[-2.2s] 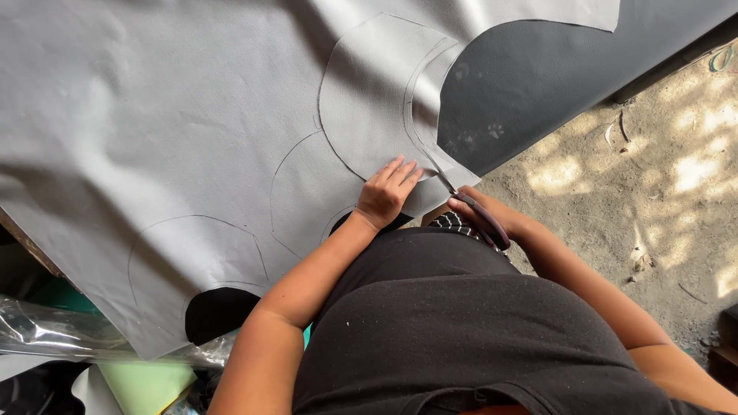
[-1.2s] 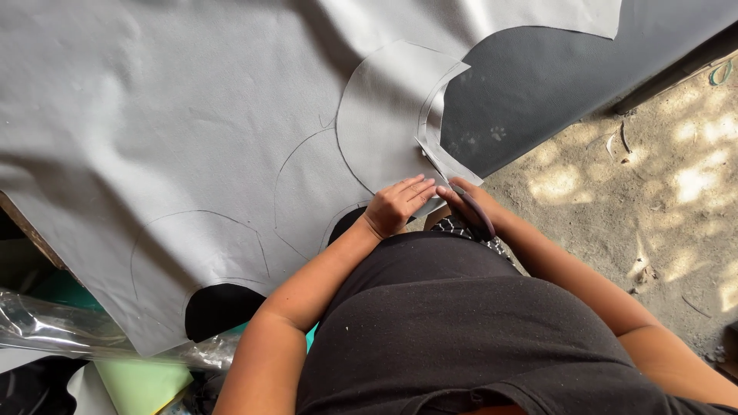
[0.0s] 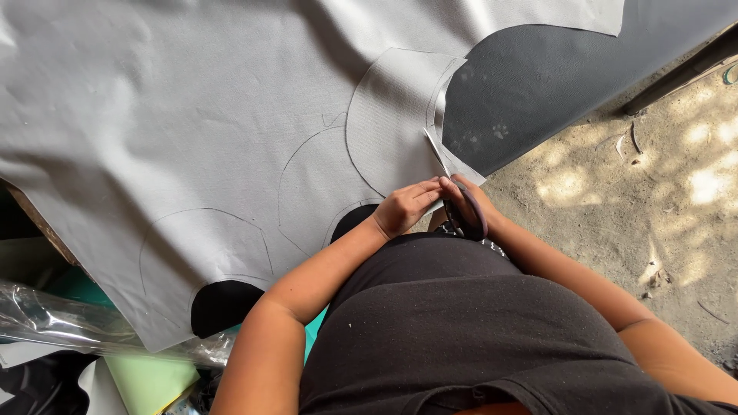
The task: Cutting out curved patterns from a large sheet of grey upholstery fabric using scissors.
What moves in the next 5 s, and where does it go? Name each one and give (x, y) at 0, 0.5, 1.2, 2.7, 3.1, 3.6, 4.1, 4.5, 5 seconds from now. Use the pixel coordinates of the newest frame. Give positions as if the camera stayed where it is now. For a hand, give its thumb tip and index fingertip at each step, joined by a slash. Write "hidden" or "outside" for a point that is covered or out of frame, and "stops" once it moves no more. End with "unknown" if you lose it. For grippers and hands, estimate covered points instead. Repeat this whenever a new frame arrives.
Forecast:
scissors with dark purple handles: (455, 189) (462, 184) (468, 177) (455, 169) (460, 157) (480, 123) (606, 42) (473, 191) (432, 276)
curved grey fabric piece: (392, 124) (411, 126) (418, 98) (416, 106) (423, 118) (440, 120) outside hidden hidden
large grey upholstery fabric sheet: (205, 124) (205, 124) (205, 124) (205, 124) (205, 124) (205, 124) (205, 124) (205, 124) (232, 133)
left hand: (439, 197)/(447, 190) (402, 109)/(384, 91) (421, 138)/(390, 111) (437, 165)/(410, 137) (448, 175)/(423, 148) (462, 177)/(436, 149) outside (383, 166)/(379, 149) (405, 212)/(415, 199)
right hand: (441, 178)/(444, 195) (452, 171)/(447, 188) (457, 201)/(453, 167) (436, 173)/(445, 141) (442, 160)/(448, 134) (461, 130)/(465, 109) (605, 25)/(587, 38) (457, 200)/(462, 189) (427, 272)/(421, 269)

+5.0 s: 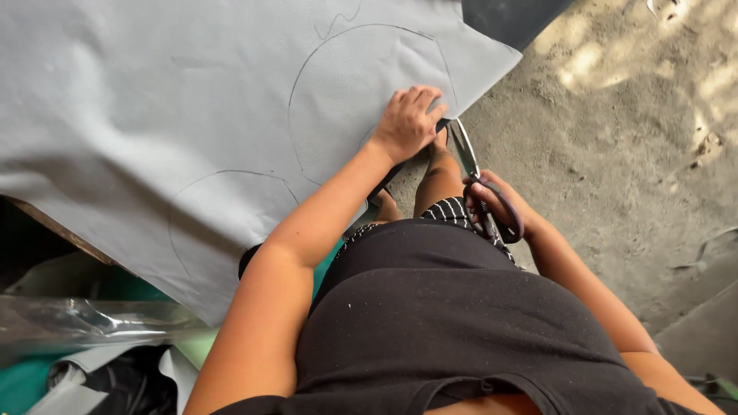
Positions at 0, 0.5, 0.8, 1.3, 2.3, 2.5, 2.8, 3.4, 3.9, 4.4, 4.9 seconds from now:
scissors with dark purple handles: (480, 187) (464, 171) (466, 162) (469, 140) (474, 127) (470, 120) (470, 107) (485, 58) (462, 44) (426, 24) (391, 18)
large grey upholstery fabric sheet: (219, 86) (228, 66) (228, 74) (227, 81) (215, 93) (214, 93) (213, 94) (222, 124) stops
left hand: (432, 127)/(442, 107) (444, 116)/(439, 119) (450, 114)/(453, 118) (451, 121)/(455, 122) (456, 121)/(456, 121) (455, 120)/(455, 122) (453, 111)/(455, 110) (437, 106)/(451, 76) (432, 109)/(451, 78) (438, 107)/(455, 79) (447, 112)/(458, 83)
right hand: (474, 184)/(465, 183) (462, 166)/(452, 165) (457, 161)/(454, 163) (456, 140)/(458, 148) (459, 123)/(464, 140) (453, 118)/(460, 128) (452, 104)/(457, 120) (468, 79)/(481, 73) (450, 68)/(460, 57) (414, 51)/(418, 35) (393, 49)/(395, 35)

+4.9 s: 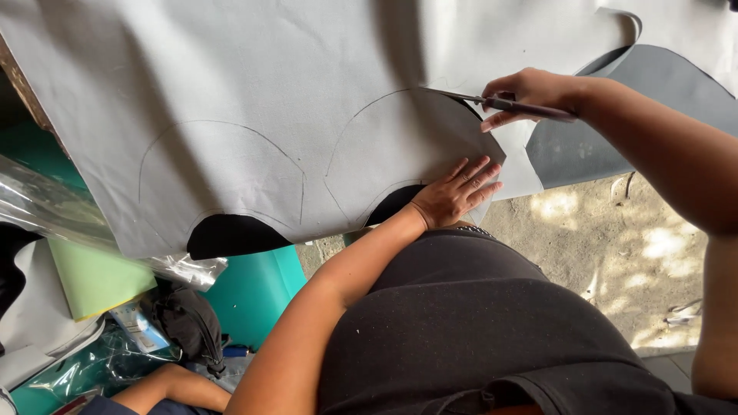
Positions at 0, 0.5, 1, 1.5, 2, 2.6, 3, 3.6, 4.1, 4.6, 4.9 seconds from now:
scissors with dark purple handles: (496, 104) (467, 89) (439, 85) (403, 93) (397, 103) (416, 283) (404, 285) (388, 276) (380, 258) (369, 235) (369, 238)
curved grey fabric piece: (406, 141) (406, 145) (406, 150) (409, 152) (409, 167) stops
large grey upholstery fabric sheet: (271, 63) (271, 63) (271, 63) (271, 63) (271, 63) (271, 63) (243, 122) (234, 134) (224, 134) (214, 137) (207, 126)
left hand: (478, 198)/(501, 182) (477, 199)/(502, 186) (483, 205)/(504, 190) (483, 203)/(503, 187) (479, 221)/(500, 209) (341, 243)/(326, 222) (337, 264)/(335, 254) (340, 270)/(341, 254) (335, 277)/(337, 260) (336, 272)/(341, 255) (311, 279)/(311, 278)
right hand: (482, 130)/(485, 116) (462, 121)/(456, 99) (440, 121)/(436, 99) (410, 129)/(408, 104) (409, 146)/(406, 101) (398, 294)/(404, 273) (387, 295)/(393, 274) (371, 283)/(377, 270) (364, 260)/(372, 254) (351, 237)/(360, 233) (352, 239)/(361, 236)

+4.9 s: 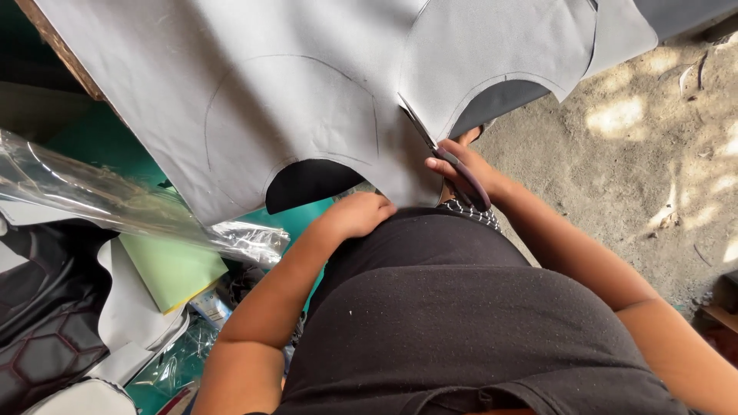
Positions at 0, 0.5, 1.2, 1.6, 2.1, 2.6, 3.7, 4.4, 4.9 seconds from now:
scissors with dark purple handles: (446, 156) (402, 146) (395, 149) (396, 143) (392, 133) (389, 121) (509, 125) (591, 97) (424, 122)
curved grey fabric piece: (494, 37) (494, 37) (494, 37) (494, 37) (494, 37) (494, 37) (499, 35) outside outside
large grey upholstery fabric sheet: (271, 48) (271, 48) (253, 26) (244, 16) outside outside outside stops
left hand: (396, 208)/(392, 213) (367, 113)/(376, 97) (377, 128)/(391, 107) (377, 129)/(390, 108) (379, 133)/(376, 121) (363, 129)/(370, 124) (430, 26)/(435, 20) outside (362, 83)/(355, 40)
right hand: (429, 158)/(435, 158) (402, 137)/(384, 145) (391, 131)/(379, 145) (390, 125)/(379, 142) (386, 112)/(380, 129) (386, 88)/(381, 111) (517, 109)/(498, 112) (590, 79)/(582, 85) (411, 137)/(420, 130)

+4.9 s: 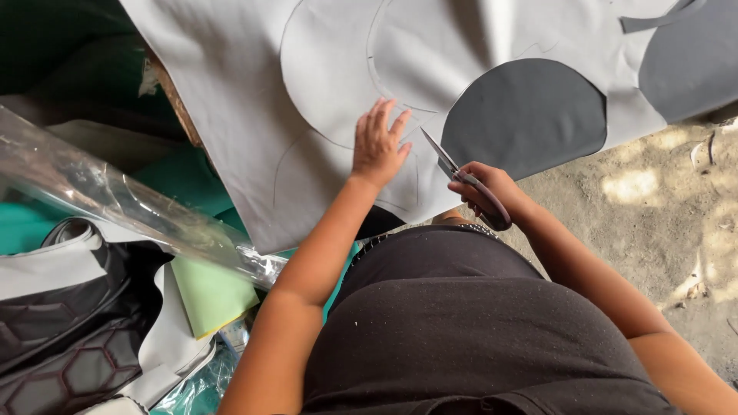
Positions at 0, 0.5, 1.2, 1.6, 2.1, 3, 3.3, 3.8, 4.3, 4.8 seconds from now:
scissors with dark purple handles: (461, 178) (455, 178) (462, 190) (456, 187) (452, 183) (449, 180) (451, 176) (484, 178) (488, 182) (494, 186)
curved grey fabric piece: (334, 69) (340, 88) (355, 101) (359, 107) (361, 118) (382, 116) (392, 116) (391, 81) (421, 65) (431, 88)
left hand: (408, 143)/(408, 111) (403, 144)/(408, 140) (413, 163)/(418, 160) (413, 169)/(418, 169) (421, 181)/(423, 179) (383, 111)/(365, 91) (376, 104)/(349, 80) (394, 107)/(362, 62) (414, 116)/(370, 54) (419, 117)/(378, 77)
right hand: (451, 188)/(457, 183) (434, 185)/(449, 179) (444, 199)/(456, 189) (440, 196)/(450, 189) (430, 185)/(440, 186) (430, 174)/(447, 190) (435, 170)/(439, 186) (476, 192)/(469, 196) (479, 212)/(455, 174) (471, 219)/(470, 156)

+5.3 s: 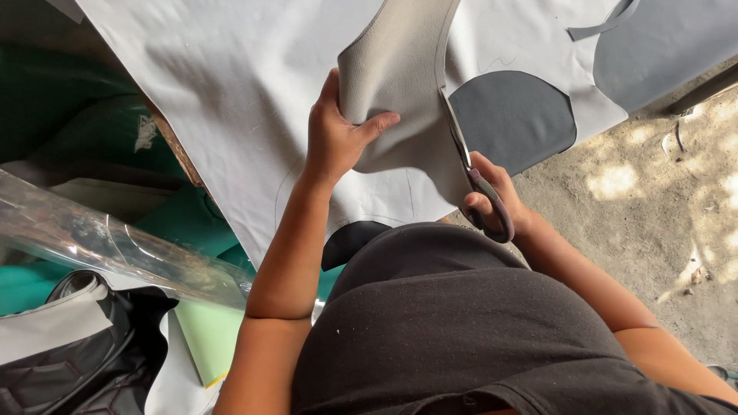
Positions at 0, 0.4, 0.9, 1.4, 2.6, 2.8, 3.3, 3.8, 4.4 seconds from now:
scissors with dark purple handles: (473, 175) (470, 172) (472, 174) (459, 172) (422, 193) (426, 191) (457, 173) (532, 84) (576, 104)
curved grey fabric piece: (404, 98) (403, 90) (418, 90) (424, 92) (415, 121) (426, 123) (444, 126) (459, 100) outside
left hand: (397, 117)/(360, 89) (399, 116)/(361, 90) (410, 120)/(376, 84) (412, 149)/(381, 107) (394, 197)/(359, 166) (404, 208)/(369, 176) (426, 211)/(394, 181) (484, 144)/(446, 111) (404, 225)/(398, 205)
right hand: (468, 200)/(463, 184) (464, 206)/(453, 165) (468, 203)/(460, 177) (448, 197)/(449, 172) (402, 194)/(404, 174) (415, 188)/(412, 162) (441, 174)/(431, 156) (488, 105)/(503, 85) (562, 82)/(562, 91)

